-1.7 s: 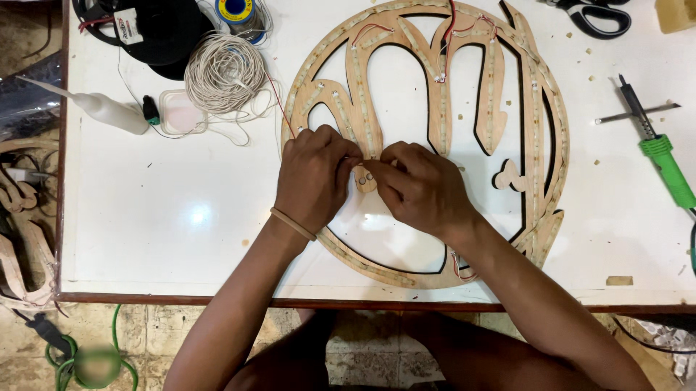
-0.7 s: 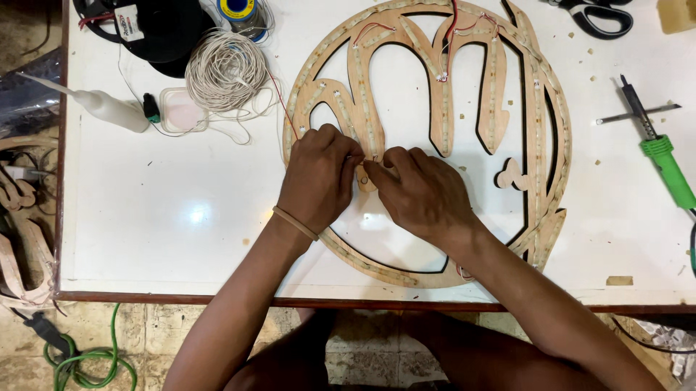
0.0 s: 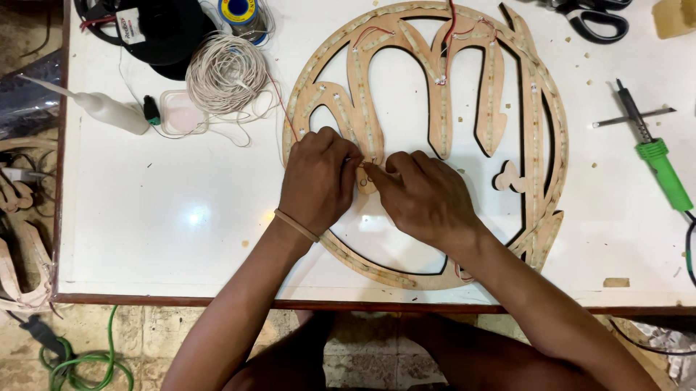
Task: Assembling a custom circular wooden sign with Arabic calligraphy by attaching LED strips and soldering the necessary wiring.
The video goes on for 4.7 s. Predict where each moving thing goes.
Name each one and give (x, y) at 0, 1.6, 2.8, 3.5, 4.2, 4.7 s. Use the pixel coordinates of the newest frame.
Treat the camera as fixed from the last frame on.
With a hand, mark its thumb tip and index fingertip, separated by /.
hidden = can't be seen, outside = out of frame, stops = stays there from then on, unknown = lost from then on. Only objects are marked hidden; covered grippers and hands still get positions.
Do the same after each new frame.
green-handled soldering iron: (652, 151) hidden (549, 120) (518, 120) (479, 136) (463, 140)

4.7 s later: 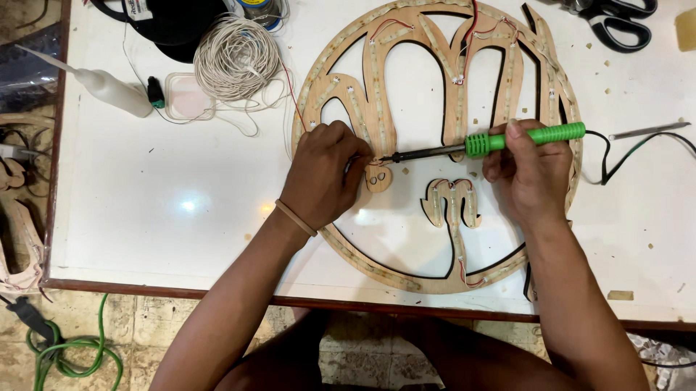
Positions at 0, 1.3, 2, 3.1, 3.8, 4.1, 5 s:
green-handled soldering iron: (478, 144) (474, 145) (473, 146) (471, 146) (475, 145) (483, 143) (692, 116)
right hand: (510, 126)/(504, 135) (505, 126)/(494, 135) (505, 126)/(490, 133) (502, 126)/(489, 134) (507, 125)/(494, 132) (517, 125)/(510, 130) outside/(692, 132)

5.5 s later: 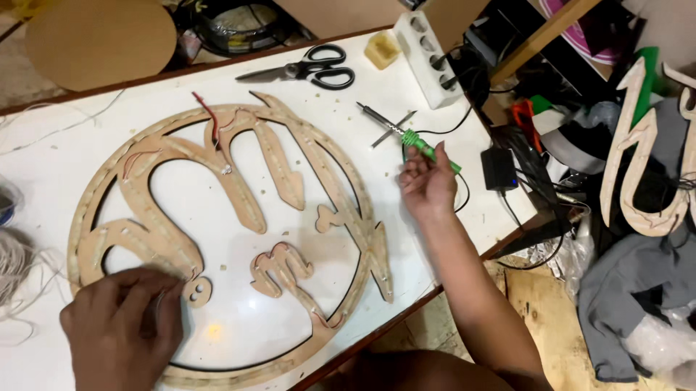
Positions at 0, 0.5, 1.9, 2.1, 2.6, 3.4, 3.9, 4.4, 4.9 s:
green-handled soldering iron: (412, 140) (553, 107) (402, 157) stops
thin red wire: hidden hidden (54, 291) (55, 286) (67, 284) (67, 289) (70, 286) (72, 287) (79, 291)
left hand: (173, 285)/(174, 278) (176, 284)/(177, 278) (172, 300)/(169, 297) (166, 297)/(164, 293) (168, 290)/(169, 286) (161, 287)/(167, 286) (174, 285)/(172, 284) stops
right hand: (441, 140)/(418, 147) (577, 135)/(535, 124) (291, 218)/(292, 211) (218, 278)/(211, 275) (187, 287)/(188, 288) (186, 283)/(187, 282) (186, 286)/(190, 283) stops

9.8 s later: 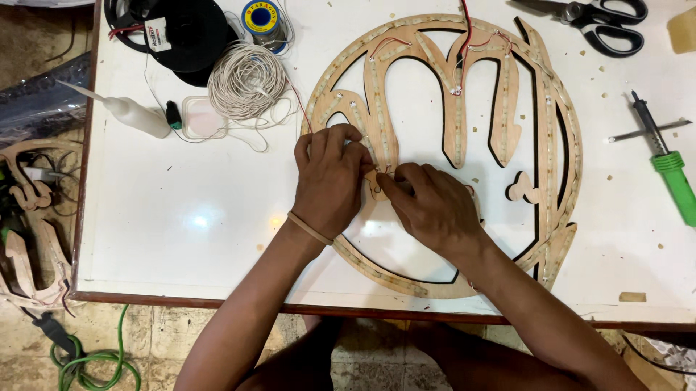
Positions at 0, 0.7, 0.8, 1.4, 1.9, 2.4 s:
left hand: (369, 166)/(363, 166) (366, 169)/(363, 170) (366, 168)/(361, 169) (376, 169)/(352, 177) (369, 170)/(365, 169) (376, 165)/(362, 172)

